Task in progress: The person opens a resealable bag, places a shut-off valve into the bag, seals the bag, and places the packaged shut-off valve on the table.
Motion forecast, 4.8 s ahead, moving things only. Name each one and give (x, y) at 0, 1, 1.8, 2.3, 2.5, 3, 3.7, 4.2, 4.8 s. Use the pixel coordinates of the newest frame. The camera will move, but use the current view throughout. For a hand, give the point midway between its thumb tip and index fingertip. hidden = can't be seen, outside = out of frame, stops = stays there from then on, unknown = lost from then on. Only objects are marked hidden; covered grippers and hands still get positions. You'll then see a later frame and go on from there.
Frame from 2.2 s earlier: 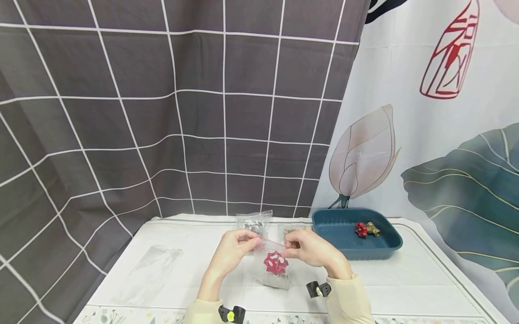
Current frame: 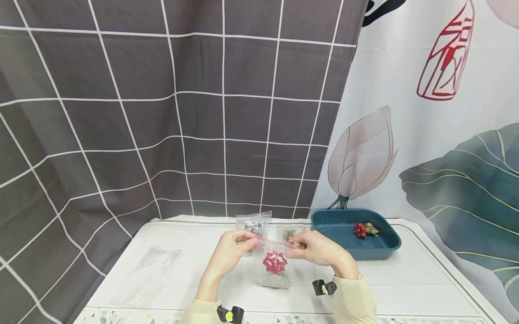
bagged valve with red handwheel: (274, 266) (274, 266) (278, 265) (277, 266) (276, 264) (262, 254) (231, 236) (217, 229) (215, 232)
left hand: (261, 242) (259, 242) (268, 250) (270, 261) (269, 258) (255, 241) (223, 227) (210, 222) (208, 225)
right hand: (299, 256) (302, 254) (297, 253) (292, 249) (291, 243) (272, 242) (240, 228) (228, 220) (228, 227)

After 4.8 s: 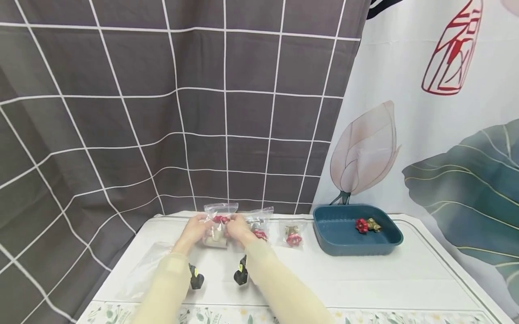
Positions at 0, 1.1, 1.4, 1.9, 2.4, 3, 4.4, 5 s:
clear resealable bag: (148, 268) (148, 268) (148, 268) (148, 268) (157, 275) (174, 264) (265, 255) (272, 262)
left hand: (211, 221) (208, 224) (203, 227) (169, 242) (160, 255) (187, 237) (267, 229) (276, 250)
right hand: (231, 223) (228, 229) (228, 229) (216, 239) (206, 252) (225, 245) (286, 241) (287, 245)

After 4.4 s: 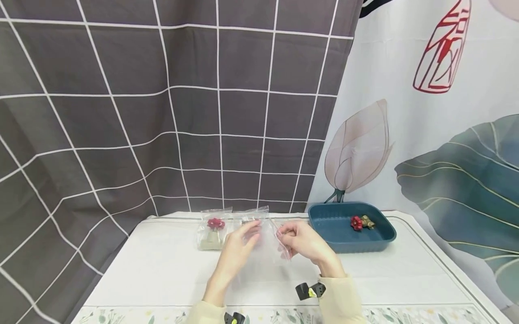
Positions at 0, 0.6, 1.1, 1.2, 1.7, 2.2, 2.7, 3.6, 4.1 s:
clear resealable bag: (261, 255) (268, 262) (270, 264) (270, 264) (272, 265) (270, 266) (265, 267) (269, 272) (269, 269)
left hand: (262, 228) (272, 249) (262, 256) (261, 258) (269, 256) (262, 240) (265, 249) stops
right hand: (282, 240) (282, 244) (288, 244) (288, 244) (288, 244) (284, 244) (279, 244) (326, 210) (348, 208)

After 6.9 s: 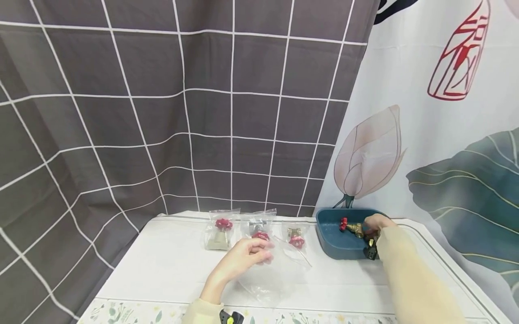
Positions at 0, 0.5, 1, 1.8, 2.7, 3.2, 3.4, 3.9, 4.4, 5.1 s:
clear resealable bag: (276, 272) (275, 271) (274, 270) (275, 271) (275, 271) (273, 274) (268, 274) (263, 274) (260, 266) (269, 264)
brass valve with red handwheel: hidden hidden hidden (335, 199) (302, 240) (289, 249) (284, 252) (276, 255) (270, 257) (276, 273)
left hand: (276, 252) (276, 252) (275, 251) (275, 251) (274, 249) (278, 248) (282, 254) (282, 251) (275, 243) (272, 240)

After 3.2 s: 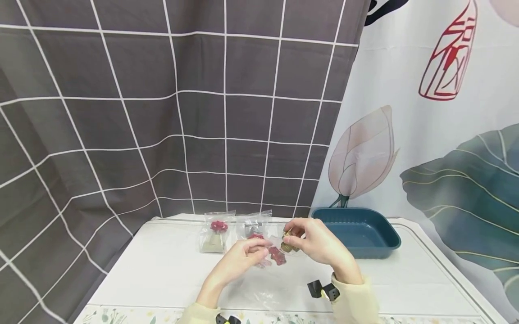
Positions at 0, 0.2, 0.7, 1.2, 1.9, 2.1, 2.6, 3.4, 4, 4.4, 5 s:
clear resealable bag: (268, 275) (262, 276) (258, 276) (255, 268) (263, 266) (269, 263) (272, 268) stops
brass valve with red handwheel: (284, 250) (278, 253) (271, 257) (265, 258) (271, 275) (277, 270) (280, 276) stops
left hand: (272, 250) (277, 255) (276, 252) (270, 245) (267, 242) (267, 244) (266, 250) (258, 249) stops
right hand: (287, 240) (281, 243) (272, 246) (273, 237) (288, 251) (291, 249) (292, 254) (273, 250) (263, 251) (262, 253) (267, 255)

